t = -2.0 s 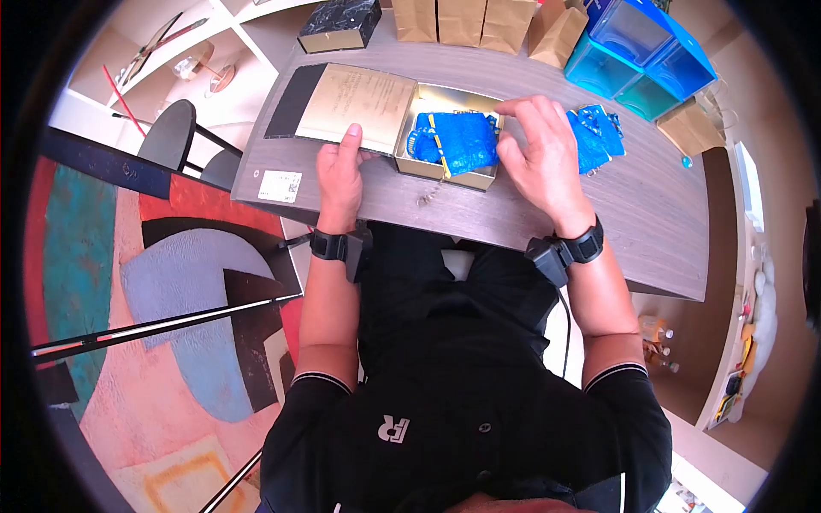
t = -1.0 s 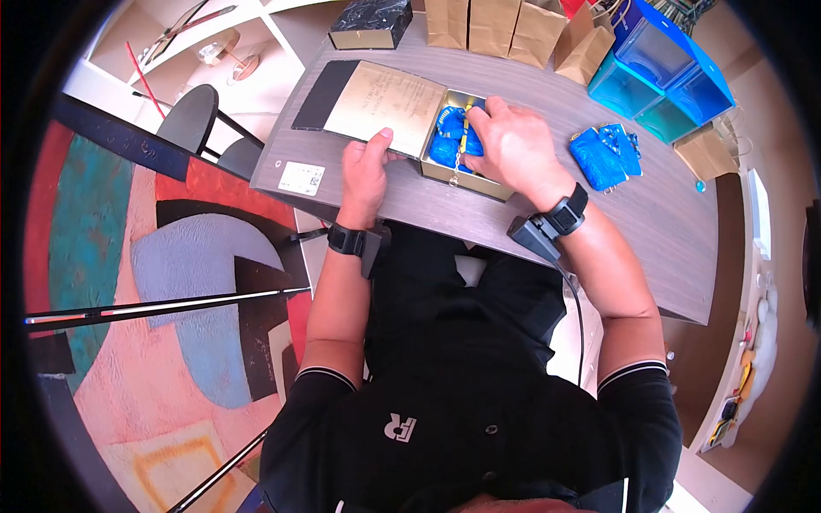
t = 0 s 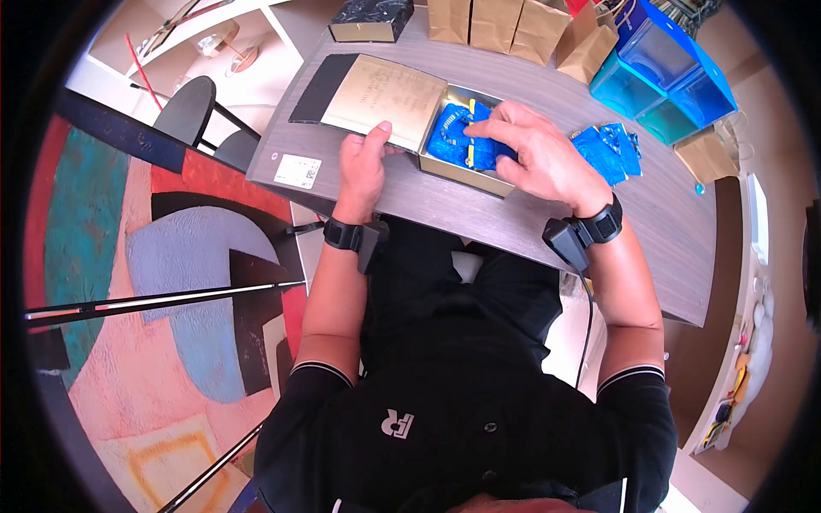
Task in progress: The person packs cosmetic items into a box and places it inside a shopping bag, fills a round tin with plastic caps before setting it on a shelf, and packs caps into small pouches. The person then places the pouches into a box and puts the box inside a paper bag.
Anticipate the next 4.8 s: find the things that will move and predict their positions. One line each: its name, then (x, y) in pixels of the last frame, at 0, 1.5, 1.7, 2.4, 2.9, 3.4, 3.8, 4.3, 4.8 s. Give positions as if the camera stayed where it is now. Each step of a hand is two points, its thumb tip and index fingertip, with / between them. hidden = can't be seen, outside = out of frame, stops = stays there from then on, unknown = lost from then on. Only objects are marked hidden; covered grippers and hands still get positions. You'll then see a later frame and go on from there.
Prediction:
black marble-patterned gift box: (467, 144) (481, 140) (497, 143) (499, 139) (484, 136) (525, 99) (547, 100) (566, 98) (573, 100)
small blue pouch with yellow zipper: (485, 139) (501, 143) (501, 143) hidden hidden hidden hidden hidden hidden
brown paper bag: (494, 26) (494, 26) (494, 26) (494, 26) (494, 26) (494, 26) (494, 26) (496, 7) (501, 18)
left hand: (383, 123)/(395, 115) (376, 94)/(381, 73) (458, 116)/(451, 80) (490, 170)/(483, 126) (458, 137)/(443, 119) (482, 110)/(472, 84) (490, 57)/(480, 35) (485, 10)/outside outside
right hand: (500, 163)/(475, 136) (507, 151)/(498, 123) (587, 99)/(559, 94) (551, 130)/(559, 115) (523, 130)/(530, 150) (568, 111)/(569, 90) (587, 108)/(592, 89) (602, 110)/(610, 91) (607, 109)/(613, 90)

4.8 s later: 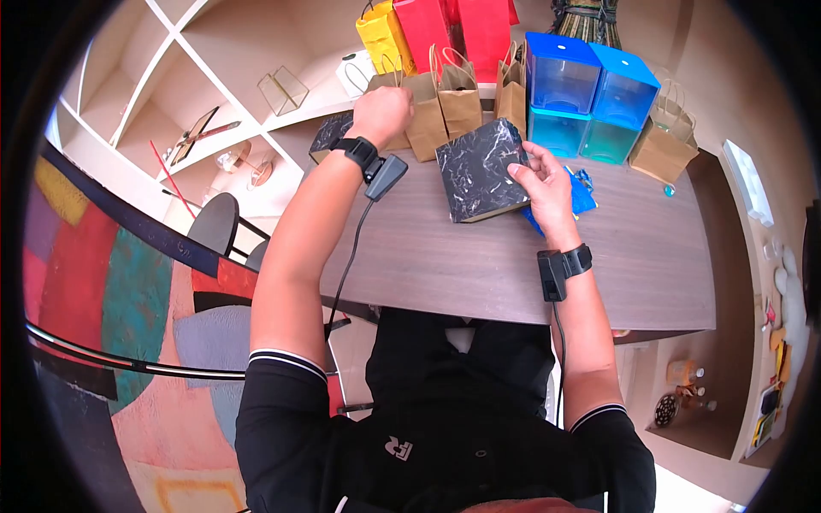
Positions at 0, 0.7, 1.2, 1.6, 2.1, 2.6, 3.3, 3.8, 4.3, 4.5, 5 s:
black marble-patterned gift box: (484, 171) (537, 149) (429, 121) (422, 155) (430, 168) (445, 172) (449, 192) (458, 199) (458, 202) (459, 216) (467, 226)
brown paper bag: (425, 118) (443, 214) (443, 209) (440, 225) (454, 227) (462, 226) (471, 244) (481, 256) (483, 255) (480, 250) (480, 246)
left hand: (407, 107)/(402, 108) (447, 188)/(429, 182) (423, 178)/(384, 143) (418, 196)/(391, 178) (407, 186)/(393, 189) (407, 189)/(402, 205) (419, 194)/(411, 202) (430, 197)/(425, 202) (432, 201)/(433, 208) (427, 194)/(436, 198) (420, 211)/(428, 212)
right hand: (512, 166)/(521, 144) (609, 133)/(585, 103) (465, 117)/(477, 63) (451, 149)/(449, 93) (463, 162)/(447, 108) (494, 163)/(466, 111) (501, 182)/(468, 130) (494, 165)/(466, 124) (482, 184)/(461, 144) (486, 214)/(466, 172) (520, 188)/(522, 163)

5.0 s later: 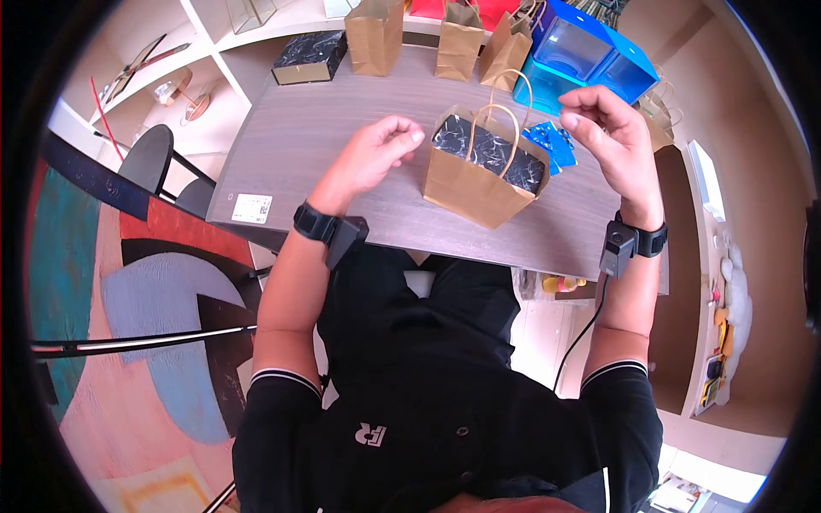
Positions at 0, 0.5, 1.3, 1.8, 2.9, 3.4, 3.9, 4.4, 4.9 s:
black marble-patterned gift box: (489, 154) (475, 121) (411, 30) (420, 14) stops
brown paper bag: (480, 181) (468, 155) (414, 63) (418, 47) (413, 42) stops
brown paper bag: (373, 38) (373, 38) (373, 38) (373, 38) (380, 14) (385, 12) (389, 8) (382, 26) (382, 26)
left hand: (420, 133)/(421, 137) (426, 152)/(419, 161) (391, 87)/(393, 82) (393, 91)/(394, 84) (427, 46)/(419, 30) (423, 46)/(409, 41) (428, 34)/(415, 27) (414, 33)/(405, 17) (352, 29)/(349, 1)
right hand: (559, 126)/(559, 105) (489, 161)/(511, 93) (416, 67)/(415, 41) (425, 32)/(427, 32) (551, 117)/(557, 113) (555, 118)/(560, 115) (553, 119)/(558, 116) (562, 123)/(569, 122) (557, 133)/(568, 139)

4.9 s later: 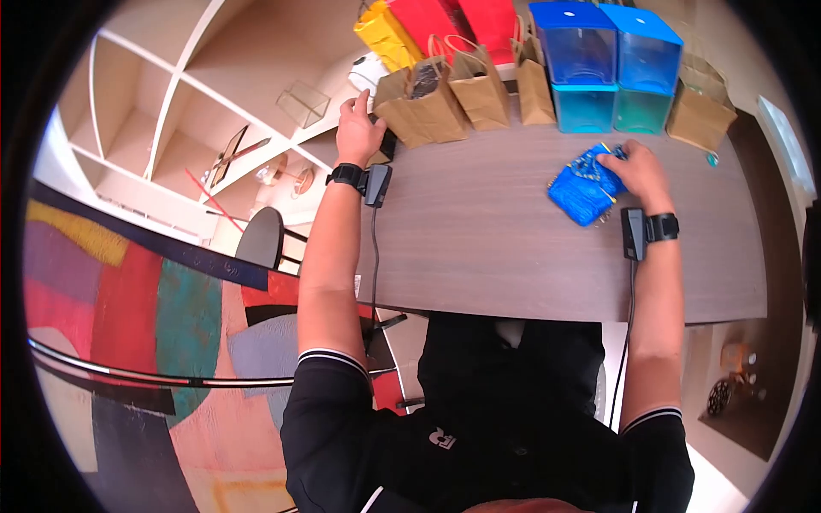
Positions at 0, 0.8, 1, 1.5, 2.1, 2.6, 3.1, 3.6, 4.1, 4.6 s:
black marble-patterned gift box: (377, 144) (366, 150) (370, 182) (461, 206) (474, 199) (465, 211) (469, 209) (463, 217) stops
small blue pouch with yellow zipper: (580, 194) (580, 194) (580, 194) (580, 194) (580, 194) (580, 194) (571, 195) (531, 174) (459, 182) (446, 202)
left hand: (379, 119)/(365, 94) (377, 163)/(340, 149) (383, 200)/(341, 180) (483, 243)/(428, 205) (502, 248)/(450, 206) (422, 178)/(418, 162) (376, 201)/(383, 214) (444, 230)/(406, 185) (454, 185)/(440, 147) (438, 196)/(448, 173)
right hand: (604, 157)/(624, 156) (611, 151)/(627, 150) (609, 131)/(625, 124) (485, 208)/(499, 212) (512, 181)/(517, 170) (540, 163)/(540, 146) (582, 201)/(598, 174) (541, 184)/(545, 139) (528, 188)/(524, 157) (599, 157)/(624, 143)

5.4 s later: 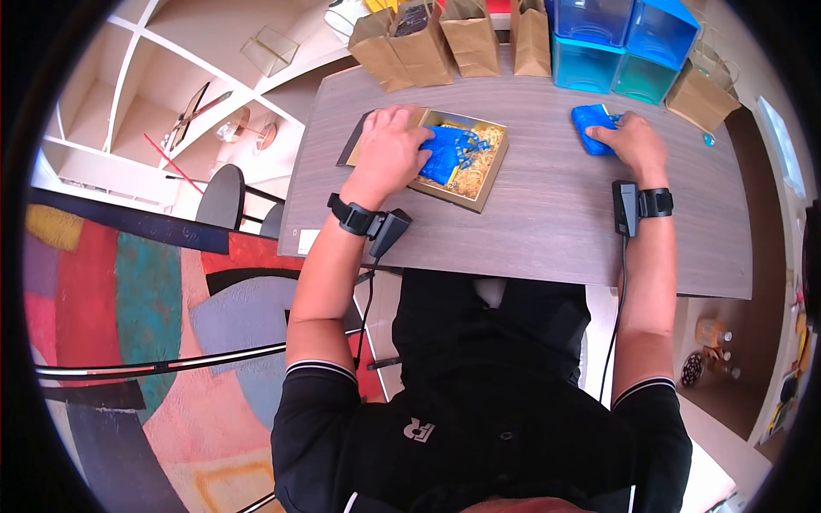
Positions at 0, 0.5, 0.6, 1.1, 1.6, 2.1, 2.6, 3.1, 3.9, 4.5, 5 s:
black marble-patterned gift box: (454, 160) (454, 160) (454, 160) (454, 160) (454, 160) (454, 160) (454, 160) (454, 160) (449, 158) (481, 158) (463, 158)
small blue pouch with yellow zipper: (595, 130) (572, 125) (558, 124) (495, 132) (466, 160) (470, 157) (471, 160) (458, 159) (458, 165) hidden hidden
left hand: (425, 151)/(430, 131) (471, 144)/(472, 109) (485, 143)/(483, 104) (474, 117)/(468, 100) (440, 154)/(435, 145) (442, 169)/(433, 143) (461, 161)/(471, 137) (445, 189)/(446, 165) (354, 155)/(350, 145) (466, 212)/(459, 188) (430, 163)/(409, 159)
right hand: (592, 134)/(622, 126) (576, 130)/(585, 97) (569, 131)/(571, 86) (541, 134)/(547, 84) (541, 127)/(547, 101) (538, 132)/(544, 109) (506, 170)/(501, 137) (467, 211)/(470, 172) (465, 212)/(458, 170) (549, 97)/(527, 107) (505, 140)/(527, 152)

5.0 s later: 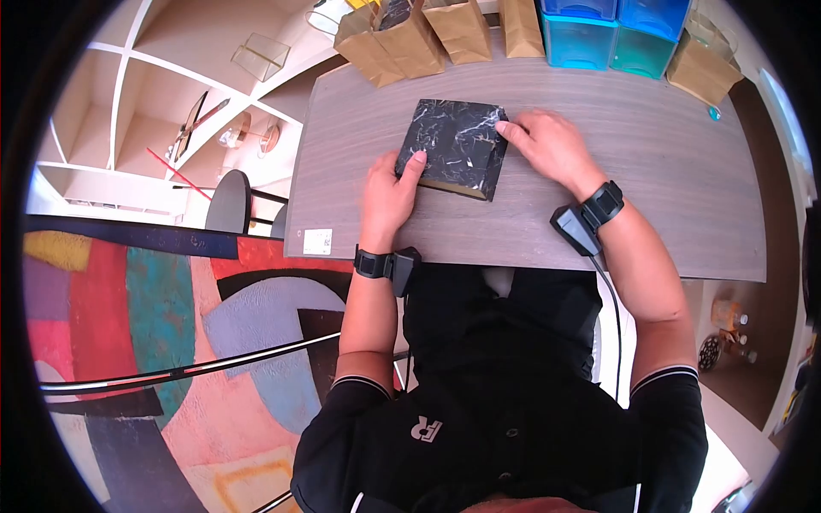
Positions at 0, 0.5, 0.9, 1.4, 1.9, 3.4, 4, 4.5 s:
black marble-patterned gift box: (453, 149) (467, 117) (472, 114) (477, 122) (516, 92) (381, 94) (393, 122) (412, 137)
brown paper bag: (367, 49) (367, 49) (367, 49) (358, 70) (387, 147) (423, 160) (425, 168) (422, 170)
left hand: (423, 156)/(404, 153) (433, 141)/(415, 121) (372, 69)/(351, 47) (340, 70)/(335, 64) (404, 147)/(395, 132) (354, 126)/(369, 112) (358, 128)/(371, 121) (334, 151)/(336, 136)
right hand: (497, 126)/(523, 137) (501, 114)/(506, 79) (508, 109)/(509, 85) (515, 108)/(507, 90) (568, 74)/(544, 58) (402, 98)/(357, 46) (406, 140)/(374, 99) (465, 107)/(468, 83)

